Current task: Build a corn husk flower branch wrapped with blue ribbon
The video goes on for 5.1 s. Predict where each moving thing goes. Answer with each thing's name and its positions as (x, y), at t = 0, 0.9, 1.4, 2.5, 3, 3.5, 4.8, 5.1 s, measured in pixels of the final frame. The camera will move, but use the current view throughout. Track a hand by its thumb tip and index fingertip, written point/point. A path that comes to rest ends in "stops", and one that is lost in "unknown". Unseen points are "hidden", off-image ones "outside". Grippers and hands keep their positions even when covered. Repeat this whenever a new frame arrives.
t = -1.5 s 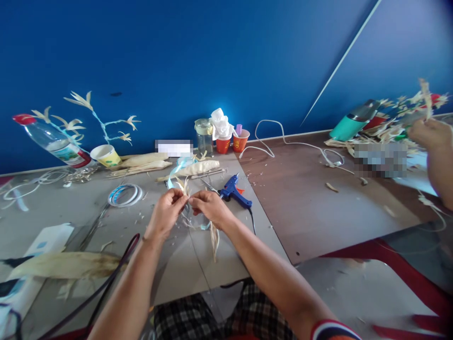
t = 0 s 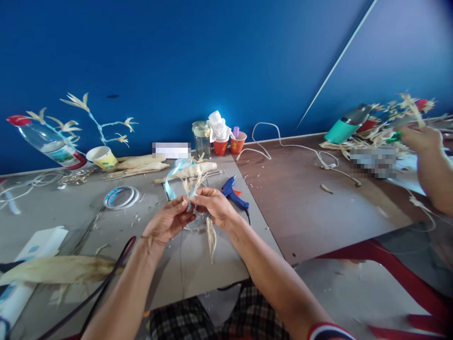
corn husk flower branch with blue ribbon: (191, 196) (185, 201) (179, 200) (179, 204) (182, 203) (177, 200) stops
left hand: (188, 201)/(189, 203) (188, 201)/(189, 202) (184, 196)/(183, 198) (181, 194)/(178, 199) (185, 201)/(186, 197) (181, 194)/(179, 196) (178, 196)/(173, 197) (177, 194)/(173, 195)
right hand: (190, 198)/(195, 201) (183, 209)/(188, 208) (183, 204)/(185, 208) (182, 207)/(183, 208) (183, 204)/(186, 208) (184, 206)/(181, 211) (178, 213)/(186, 220) (178, 214)/(184, 220)

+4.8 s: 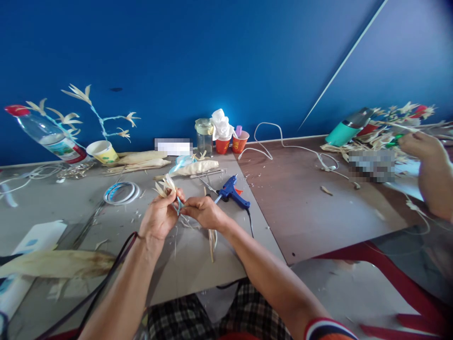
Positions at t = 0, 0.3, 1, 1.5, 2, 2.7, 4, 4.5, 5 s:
corn husk flower branch with blue ribbon: (176, 198) (176, 198) (177, 199) (178, 199) (186, 199) (188, 206) (183, 196) (187, 192) (182, 192)
left hand: (181, 192)/(175, 194) (180, 191)/(176, 192) (180, 193)/(176, 193) (185, 192)/(181, 195) (191, 195)/(186, 196) (184, 196)/(189, 195) (184, 194)/(182, 195) (188, 194)/(185, 197) (185, 189)/(180, 191)
right hand: (180, 210)/(188, 217) (180, 211)/(186, 217) (178, 211)/(185, 214) (185, 210)/(186, 213) (179, 207)/(191, 213) (191, 204)/(200, 208) (189, 203)/(189, 209) (192, 194)/(195, 188) (197, 190)/(199, 187)

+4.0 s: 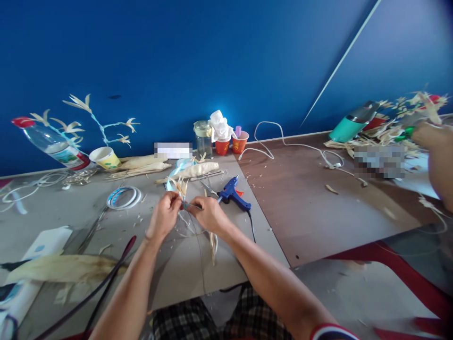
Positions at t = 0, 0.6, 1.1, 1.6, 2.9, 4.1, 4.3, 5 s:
right hand: (188, 207)/(189, 213) (191, 197)/(194, 191) (196, 193)/(198, 190) (197, 204)/(188, 199) (187, 208)/(184, 201) (192, 203)/(190, 205) (190, 205)/(189, 207) (186, 207)/(185, 208)

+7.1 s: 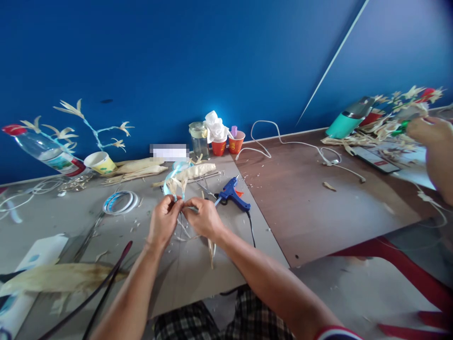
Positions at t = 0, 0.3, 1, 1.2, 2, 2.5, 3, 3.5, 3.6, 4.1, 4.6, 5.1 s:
corn husk flower branch with blue ribbon: (180, 199) (181, 201) (179, 200) (178, 200) (180, 201) (182, 202) (183, 200) (181, 200) (181, 199) (180, 200) (178, 198) (169, 200)
left hand: (184, 201)/(182, 201) (182, 199)/(183, 199) (185, 201)/(183, 205) (185, 201)/(182, 205) (186, 200)/(180, 201) (184, 201)/(185, 199) (186, 203)/(184, 195) (187, 202)/(184, 195) (186, 202)/(184, 195) (188, 204)/(185, 203) (186, 203)/(173, 193) (179, 203)/(172, 195)
right hand: (184, 208)/(180, 210) (183, 208)/(183, 209) (186, 208)/(181, 211) (186, 208)/(179, 211) (184, 210)/(183, 214) (185, 202)/(189, 208) (189, 200)/(194, 206) (186, 204)/(184, 207) (186, 203)/(184, 206) (185, 202)/(182, 204) (184, 205)/(181, 211) (186, 212)/(175, 199)

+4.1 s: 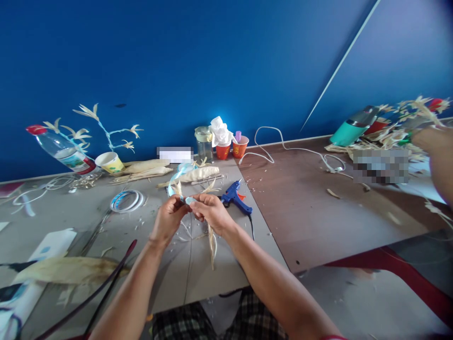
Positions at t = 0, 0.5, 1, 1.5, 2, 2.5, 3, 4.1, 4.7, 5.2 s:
corn husk flower branch with blue ribbon: (185, 200) (183, 198) (174, 200) (186, 203) (189, 202) (187, 205) (187, 207) (182, 203) (182, 200) (176, 199)
left hand: (192, 204)/(189, 204) (190, 203)/(178, 194) (184, 203)/(177, 195) (194, 209)/(187, 199) (190, 203)/(189, 202) unknown
right hand: (190, 202)/(187, 204) (189, 204)/(185, 211) (191, 211)/(180, 199) (186, 200)/(190, 205) (193, 202)/(191, 207) (188, 205)/(187, 212) (195, 210)/(184, 216) (187, 207)/(187, 212) (190, 205)/(190, 199) (183, 210)/(181, 203)

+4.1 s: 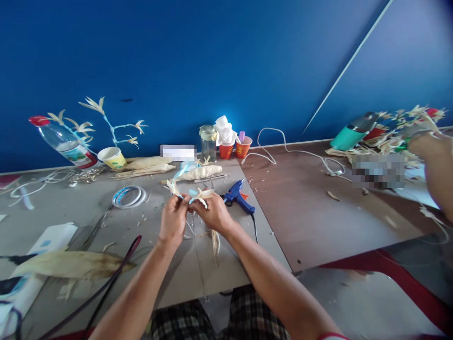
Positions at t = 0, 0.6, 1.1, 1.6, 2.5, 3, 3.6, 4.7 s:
right hand: (191, 204)/(192, 209) (194, 202)/(194, 196) (188, 207)/(185, 200) (191, 204)/(191, 206) (192, 201)/(193, 205) (191, 202)/(191, 205) (191, 207)/(193, 206) (196, 199)/(202, 199)

